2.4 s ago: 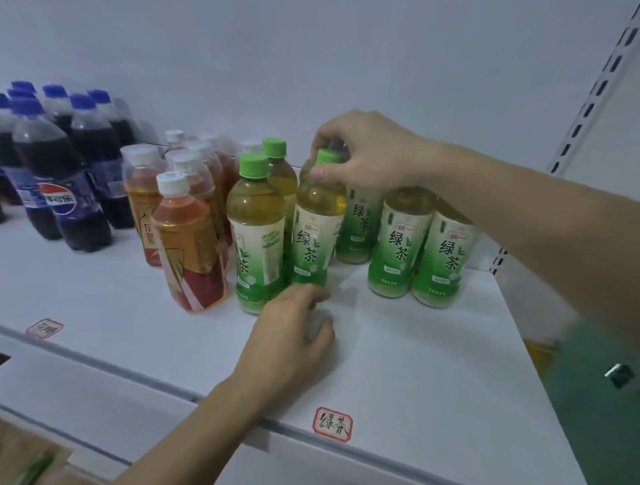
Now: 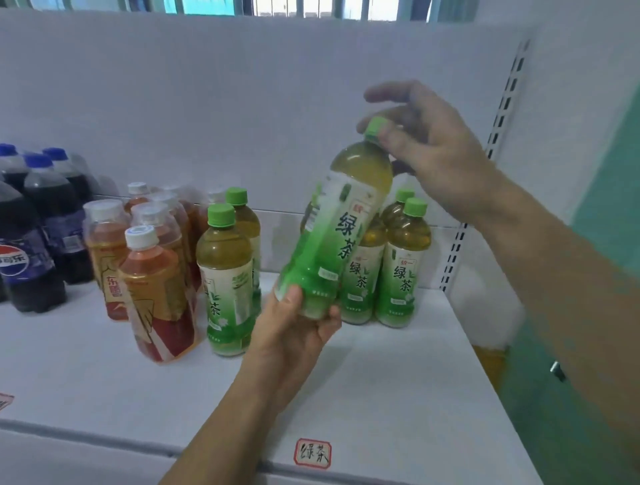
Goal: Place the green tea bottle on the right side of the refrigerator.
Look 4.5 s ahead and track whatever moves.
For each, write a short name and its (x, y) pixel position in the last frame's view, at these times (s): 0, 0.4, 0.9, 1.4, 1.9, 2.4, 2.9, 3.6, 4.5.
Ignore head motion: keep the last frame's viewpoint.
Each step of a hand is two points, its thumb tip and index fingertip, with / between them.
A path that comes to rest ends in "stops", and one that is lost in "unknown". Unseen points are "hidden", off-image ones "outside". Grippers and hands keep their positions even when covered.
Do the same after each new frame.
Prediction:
green tea bottle: (335, 220) (414, 275) (417, 288) (414, 286) (414, 285) (405, 284) (400, 285) (404, 284) (399, 296)
left hand: (310, 285)/(325, 265) (422, 351)/(399, 301) (397, 345)/(393, 301) (394, 338)/(389, 300) (398, 341)/(390, 302) (399, 340)/(391, 300) (393, 338)/(387, 299) (395, 339)/(385, 299) (234, 347)/(244, 343)
right hand: (373, 123)/(362, 106) (412, 196)/(415, 187) (413, 228)/(421, 214) (429, 318)/(433, 281) (410, 323)/(430, 279) (415, 295)/(420, 286) (403, 298)/(410, 284) (419, 291)/(422, 288) (188, 221)/(223, 217)

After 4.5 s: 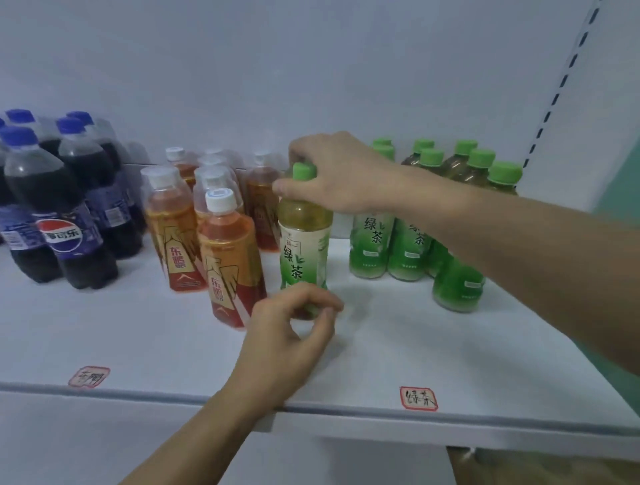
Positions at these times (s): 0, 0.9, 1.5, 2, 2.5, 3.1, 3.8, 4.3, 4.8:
green tea bottle: (468, 262) (468, 262) (468, 262) (468, 262) (468, 262) (468, 262) (468, 262) (484, 244) (478, 243)
green tea bottle: (304, 240) (425, 236) (430, 237) stops
green tea bottle: (299, 215) (299, 215) (299, 215) (300, 219) (331, 216) (379, 234) (376, 236) (372, 236) (367, 239)
left hand: (329, 308)/(340, 304) (419, 297)/(405, 261) (418, 299)/(407, 261) (364, 309)/(359, 279) (340, 287)/(307, 234) (392, 296)/(367, 260) (390, 297)/(362, 258) (402, 307)/(375, 261) (343, 211)/(362, 224)
right hand: (269, 183)/(297, 177) (416, 179)/(428, 172) (449, 154)/(459, 179) (306, 140)/(308, 132) (293, 151)/(324, 144) (353, 175)/(393, 171) (493, 265)/(507, 233) (447, 297)/(471, 248) (482, 211)/(452, 226)

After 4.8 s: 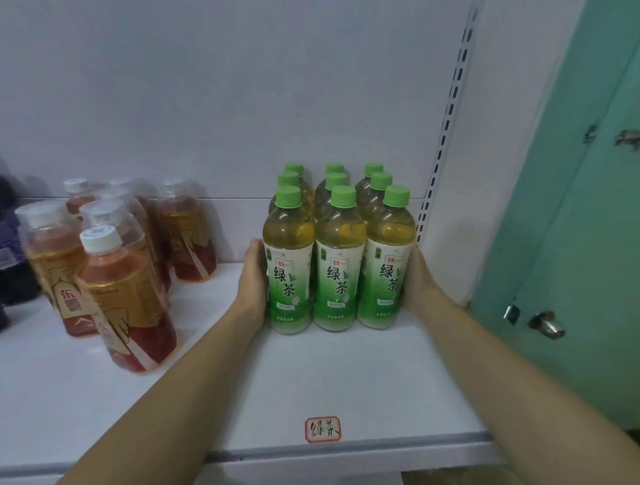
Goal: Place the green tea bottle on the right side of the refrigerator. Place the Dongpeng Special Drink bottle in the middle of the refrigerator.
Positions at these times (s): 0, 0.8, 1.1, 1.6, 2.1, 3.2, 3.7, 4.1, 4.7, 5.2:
green tea bottle: (387, 260) (389, 261) (387, 259) (385, 258) (382, 257) (300, 256) stops
green tea bottle: (289, 262) (290, 263) (289, 261) (288, 260) (286, 259) (190, 267) stops
orange Dongpeng bottle with white cap: (125, 302) (125, 302) (125, 302) (125, 302) (125, 302) (116, 301) (23, 307) outside stops
orange Dongpeng bottle with clear cup lid: (118, 225) (118, 225) (118, 225) (118, 225) (118, 225) (118, 225) (118, 225) (119, 269) (148, 284) (148, 289)
orange Dongpeng bottle with clear cup lid: (186, 231) (186, 231) (186, 231) (186, 231) (186, 231) (186, 231) (186, 231) (186, 231) (186, 231) (167, 204)
left hand: (257, 237)/(283, 248) (267, 245)/(301, 255) (258, 239)/(289, 244) (310, 323)/(296, 271) (306, 322)/(287, 269) (57, 331)/(48, 335) (10, 344)/(8, 279) outside (147, 331)/(139, 253) (149, 335)/(142, 276)
right hand: (392, 229)/(364, 245) (383, 243)/(370, 260) (416, 228)/(380, 236) (366, 314)/(378, 266) (363, 313)/(377, 271) (55, 301)/(81, 238) outside (63, 265)/(117, 202) (94, 285)/(134, 235) (150, 224)/(164, 174)

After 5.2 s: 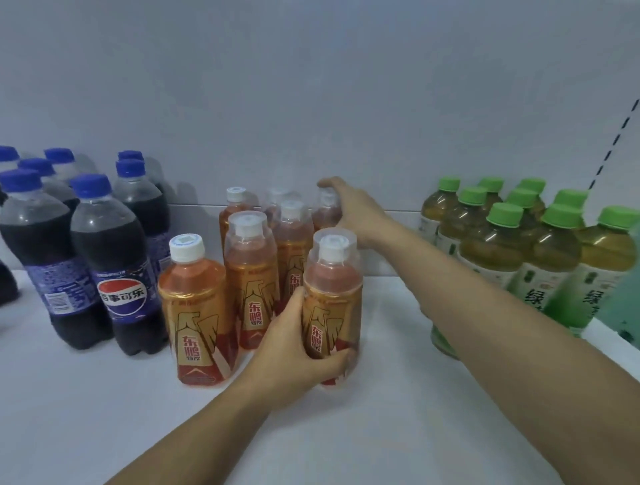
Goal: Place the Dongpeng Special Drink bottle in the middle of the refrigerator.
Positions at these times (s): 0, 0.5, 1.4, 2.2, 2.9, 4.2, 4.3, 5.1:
orange Dongpeng bottle with clear cup lid: (332, 305) (331, 301) (350, 292) (354, 267) stops
orange Dongpeng bottle with clear cup lid: (293, 250) (293, 250) (293, 250) (296, 264) (311, 273) (308, 265) (309, 265) (309, 247)
orange Dongpeng bottle with clear cup lid: (327, 215) (344, 217) (347, 201) stops
left hand: (351, 356)/(335, 292) (355, 353)/(333, 288) (353, 361)/(322, 287) (331, 348)/(340, 322) (331, 359)/(346, 367) (328, 340)/(341, 344) (334, 346)/(345, 333) (332, 300)/(284, 244)
right hand: (311, 235)/(319, 184) (334, 236)/(332, 185) (350, 300)/(324, 245) (292, 257)/(269, 215) (264, 215)/(279, 210) (312, 257)/(288, 223) (312, 250)/(286, 218) (351, 288)/(389, 232)

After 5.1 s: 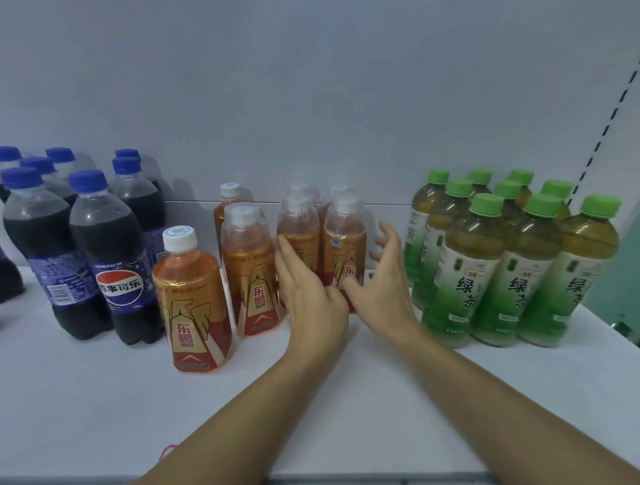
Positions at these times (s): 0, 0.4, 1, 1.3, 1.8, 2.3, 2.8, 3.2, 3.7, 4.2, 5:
orange Dongpeng bottle with white cap: (192, 303) (192, 303) (192, 303) (195, 295) (149, 304) (142, 304) (145, 311) stops
orange Dongpeng bottle with clear cup lid: (345, 250) (343, 250) (336, 260) stops
orange Dongpeng bottle with clear cup lid: (251, 270) (251, 270) (251, 270) (250, 271) (209, 276) (208, 278) (208, 278) (208, 278) (208, 278) (208, 278) (257, 261)
orange Dongpeng bottle with clear cup lid: (299, 240) (301, 241) (296, 254) stops
orange Dongpeng bottle with white cap: (227, 210) (227, 210) (227, 210) (227, 210) (233, 207) (238, 204) (253, 169) (251, 199) (263, 225) (262, 200) (262, 200)
left hand: (323, 291)/(275, 237) (322, 294)/(281, 239) (164, 295)/(189, 293) (226, 308)/(186, 236) (177, 315)/(117, 243) (141, 311)/(83, 250) (278, 279)/(287, 246) (263, 252)/(249, 241) (271, 256)/(272, 256) (300, 278)/(300, 277) (272, 316)/(262, 309)
right hand: (341, 280)/(379, 225) (338, 299)/(350, 253) (276, 193)/(270, 160) (220, 250)/(196, 215) (166, 253)/(172, 224) (212, 207)/(224, 196) (241, 108)/(237, 106) (235, 153)/(237, 150) (244, 189)/(248, 179) (167, 191)/(163, 167) (250, 252)/(233, 210)

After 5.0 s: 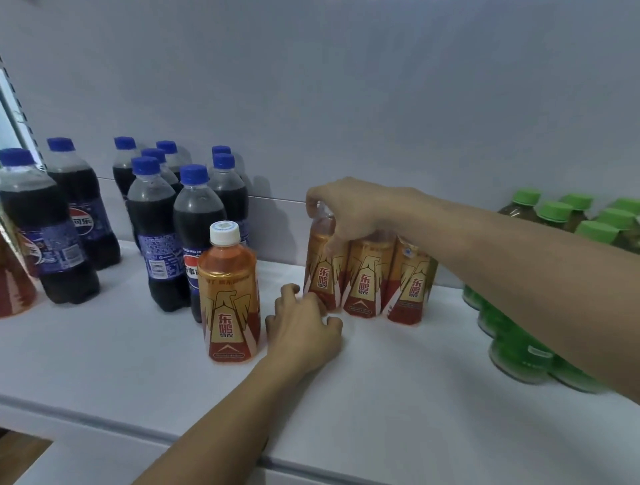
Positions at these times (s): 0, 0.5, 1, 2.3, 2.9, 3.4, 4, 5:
orange Dongpeng bottle with white cap: (229, 295) (230, 297) (390, 257) (425, 286) stops
orange Dongpeng bottle with clear cup lid: (10, 275) (10, 275) (10, 275) (10, 275) (10, 275) (10, 275) (10, 275) (167, 262)
left hand: (335, 318)/(323, 309) (334, 336)/(322, 323) (363, 346)/(344, 303) (412, 345)/(386, 319) (412, 363)/(382, 322) (191, 376)/(211, 340) outside (103, 326)/(111, 254)
right hand: (323, 253)/(310, 211) (202, 253)/(216, 236) (382, 192)/(388, 192) (465, 252)/(456, 239) (459, 295)/(463, 265) (191, 323)/(194, 289) outside (62, 230)/(141, 171)

